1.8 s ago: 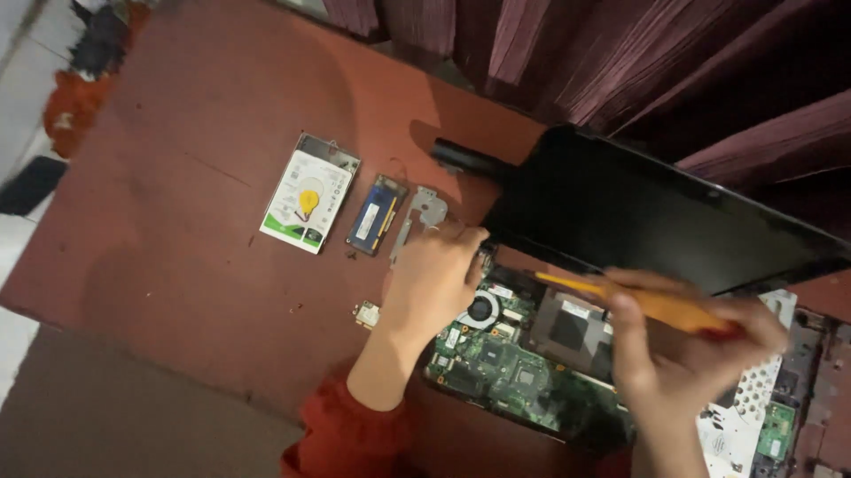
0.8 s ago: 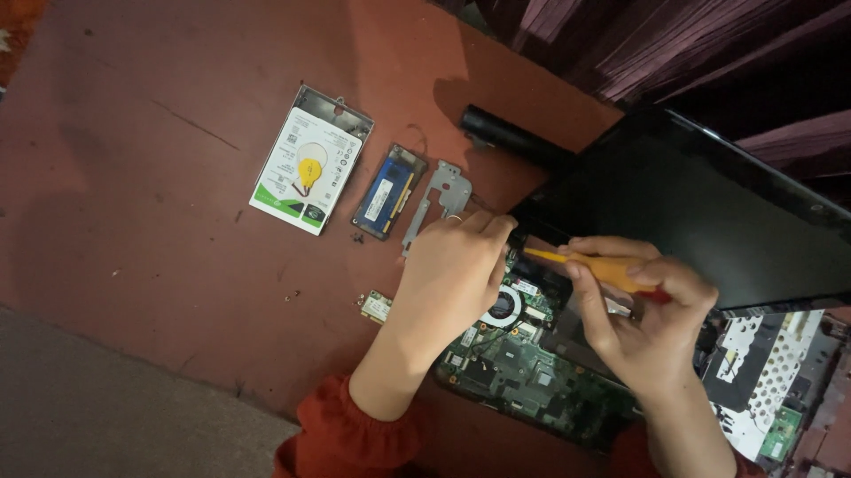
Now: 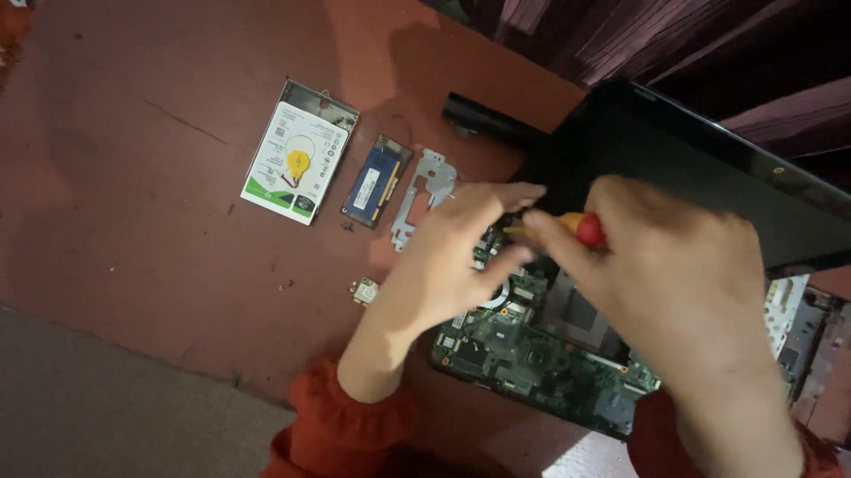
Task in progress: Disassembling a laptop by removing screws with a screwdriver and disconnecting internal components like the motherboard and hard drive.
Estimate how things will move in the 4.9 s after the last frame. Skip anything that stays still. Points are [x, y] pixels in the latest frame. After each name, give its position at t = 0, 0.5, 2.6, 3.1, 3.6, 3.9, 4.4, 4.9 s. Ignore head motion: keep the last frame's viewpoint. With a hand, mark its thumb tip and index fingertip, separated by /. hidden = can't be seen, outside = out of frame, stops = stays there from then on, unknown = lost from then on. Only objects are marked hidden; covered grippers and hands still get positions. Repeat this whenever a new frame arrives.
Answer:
yellow screwdriver with red cap: [561, 227] [545, 233] hidden [738, 382] outside outside outside outside
tiny screw: hidden hidden hidden hidden [647, 416] [701, 449] [730, 458] [669, 454]
left hand: [529, 257]/[538, 192] [514, 238]/[536, 218] [281, 293]/[285, 274] [283, 265]/[280, 247] [636, 425]/[642, 416] [685, 451]/[694, 443] [718, 462]/[726, 452] [601, 410]/[628, 411]
right hand: [534, 209]/[620, 247] [575, 249]/[560, 225] unknown

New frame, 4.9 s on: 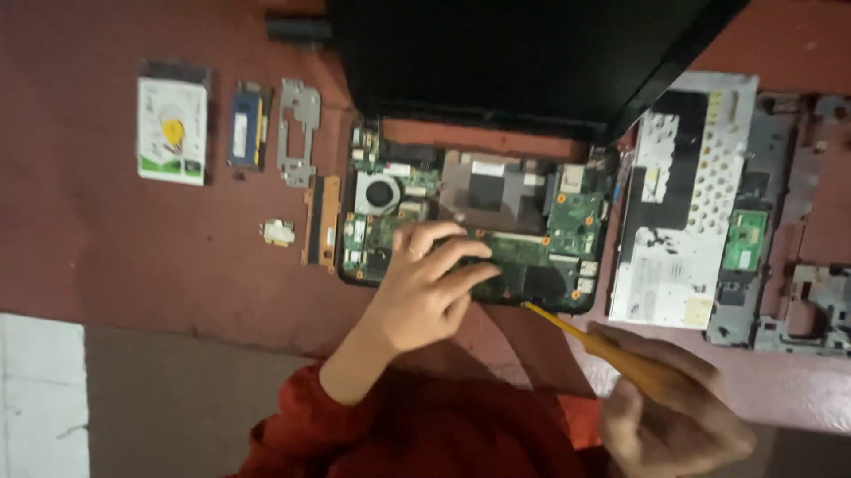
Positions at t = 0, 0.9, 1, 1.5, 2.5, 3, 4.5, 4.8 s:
yellow screwdriver with red cap: [622, 360] [536, 331] [523, 328] [535, 326] [552, 349] [541, 344] [535, 326] [509, 314]
tiny screw: [523, 304] [480, 291] [472, 289] hidden hidden hidden hidden hidden
left hand: [468, 280]/[492, 273] [448, 288]/[458, 268] [448, 286]/[457, 268] [512, 328]/[527, 307] [535, 336]/[557, 330] [521, 337]/[548, 330] [506, 329]/[523, 320] [498, 317]/[522, 324]
right hand: [608, 380]/[635, 376] [528, 346]/[528, 334] [523, 344]/[518, 332] [499, 340]/[583, 334] [580, 401]/[543, 358] [504, 366]/[564, 301] [511, 338]/[587, 300] [533, 371]/[508, 334]

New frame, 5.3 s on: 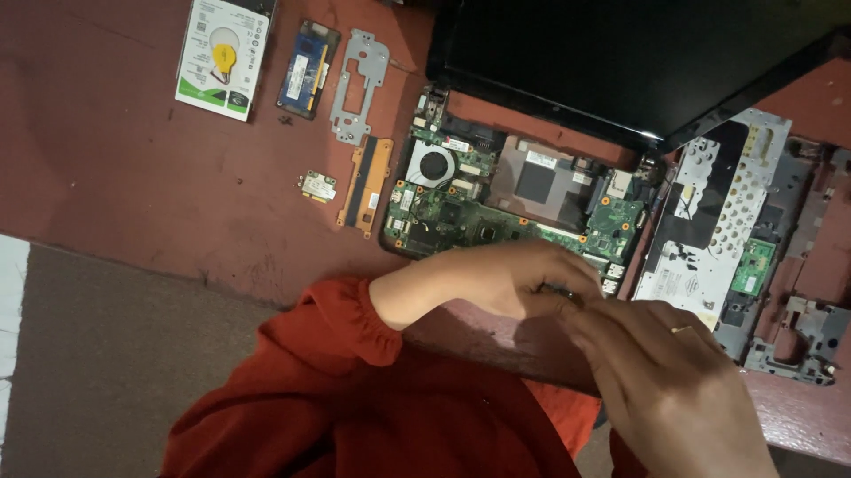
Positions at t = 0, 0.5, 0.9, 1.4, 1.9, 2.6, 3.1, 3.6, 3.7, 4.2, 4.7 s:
yellow screwdriver with red cap: [574, 301] [572, 306] [571, 309] [573, 312] [594, 324] [637, 329] [591, 307] [627, 319] [638, 326] [720, 326] [707, 360]
left hand: [556, 306]/[588, 317] [505, 277]/[577, 276] [393, 245]/[406, 228] [394, 250]/[404, 232] [386, 241]/[399, 227] [216, 209]/[202, 186] [203, 202]/[198, 191] [192, 194]/[204, 194] [199, 194]/[211, 194] [224, 182]/[227, 182] [531, 287]/[537, 280]
right hand: [591, 349]/[577, 320] [589, 341]/[575, 314] [591, 340]/[584, 321] [595, 341]/[586, 327] [625, 309]/[643, 311] [669, 325]/[674, 317] [609, 293]/[627, 268] [610, 325]/[642, 299] [623, 330]/[658, 307] [746, 325]/[766, 317] [715, 369]/[756, 354]

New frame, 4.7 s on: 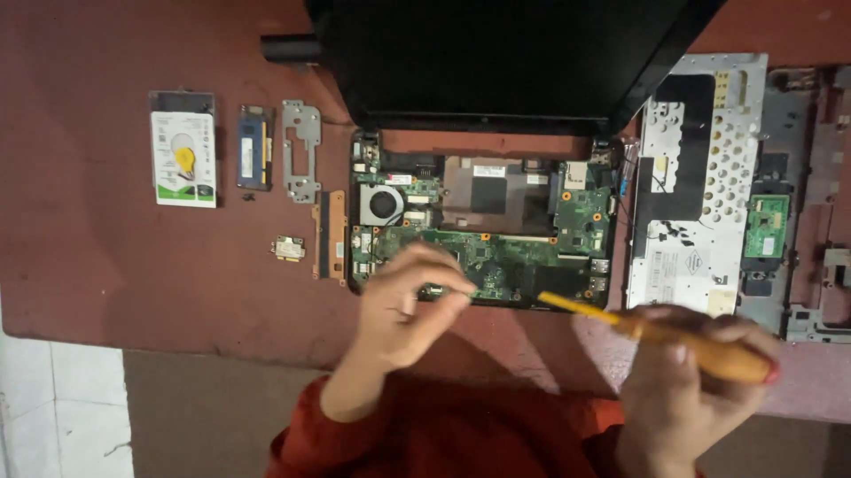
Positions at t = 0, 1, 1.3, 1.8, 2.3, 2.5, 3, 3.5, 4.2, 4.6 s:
yellow screwdriver with red cap: [665, 337] [535, 358] [484, 287] [379, 225] [374, 230] [344, 234] [333, 242] [318, 248] [329, 247] [333, 252]
left hand: [462, 297]/[463, 289] [434, 315]/[428, 279] [371, 264]/[347, 229] [368, 277]/[364, 257] [361, 276]/[360, 259] [352, 272]/[354, 258] [349, 266]/[331, 231] [343, 292]/[320, 174] [352, 278]/[341, 222] [343, 262]/[358, 218]
right hand: [674, 346]/[716, 321] [527, 377]/[580, 360] [498, 289]/[528, 274] [372, 234]/[389, 198] [364, 240]/[376, 218] [342, 261]/[342, 216] [304, 246]/[366, 248] [325, 242]/[346, 238] [298, 259]/[370, 236] [318, 261]/[295, 238]

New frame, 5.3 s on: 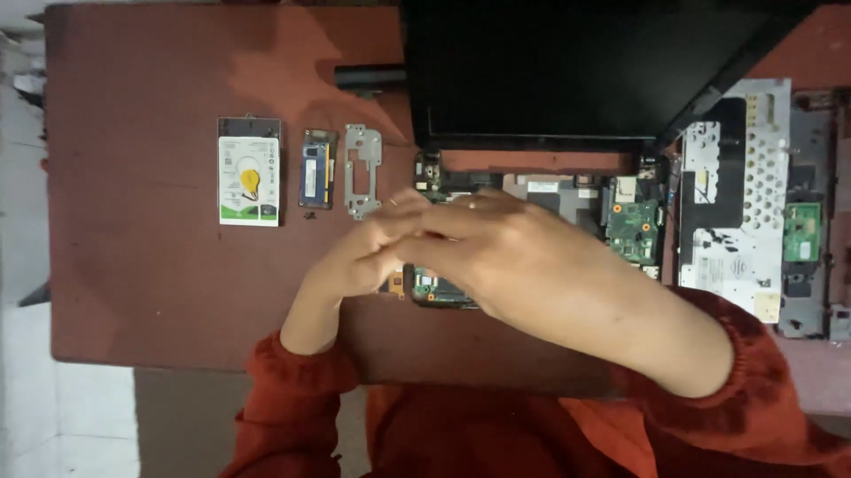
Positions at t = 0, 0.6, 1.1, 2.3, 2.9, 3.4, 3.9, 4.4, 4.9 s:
yellow screwdriver with red cap: hidden hidden [754, 356] [701, 364] [721, 376] [713, 364] [701, 356] [687, 344] [695, 339]
left hand: [419, 248]/[447, 235] [411, 235]/[411, 210] [597, 316]/[617, 289] [579, 315]/[595, 297] [574, 314]/[591, 298] stops
right hand: [456, 253]/[404, 254] [509, 269]/[502, 243] [733, 359]/outside [686, 366]/[759, 393] [693, 381]/[689, 357] [683, 365]/[693, 364] [678, 352]/[700, 351] [672, 351]/[682, 353] [680, 335]/[706, 368]

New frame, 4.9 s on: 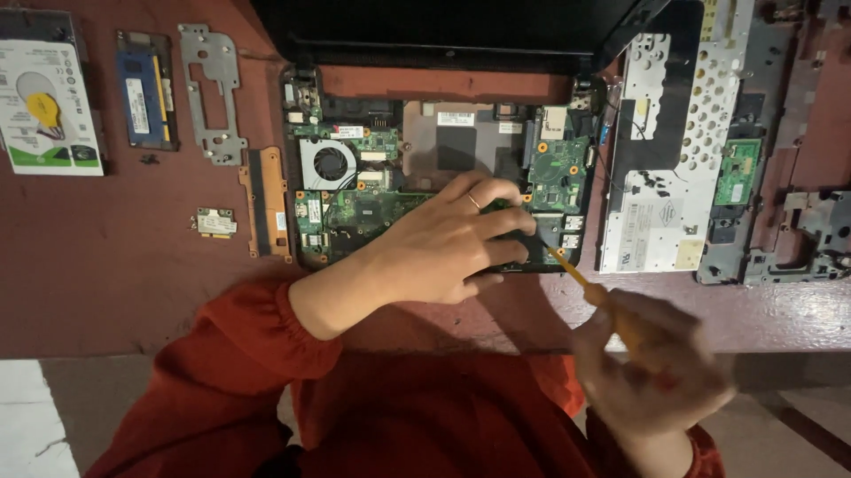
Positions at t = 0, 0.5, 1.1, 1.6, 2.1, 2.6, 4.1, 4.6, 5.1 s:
yellow screwdriver with red cap: [616, 315] [636, 324] [626, 318] [634, 321] [628, 294] [696, 331] [662, 287] [758, 328] [690, 343]
left hand: [494, 277]/[510, 258] [492, 275]/[508, 257] [492, 275]/[506, 255] [490, 274]/[504, 255] [492, 268]/[514, 251] [476, 292]/[487, 271] [496, 295]/[505, 274] [510, 296]/[536, 273] [491, 286]/[500, 260]
right hand: [601, 307]/[622, 349] [627, 308]/[706, 360] [627, 301]/[692, 350] [621, 302]/[683, 320] [634, 282]/[762, 346] [707, 305]/[795, 326] [673, 288]/[740, 283] [784, 322]/outside [689, 303]/[832, 351]

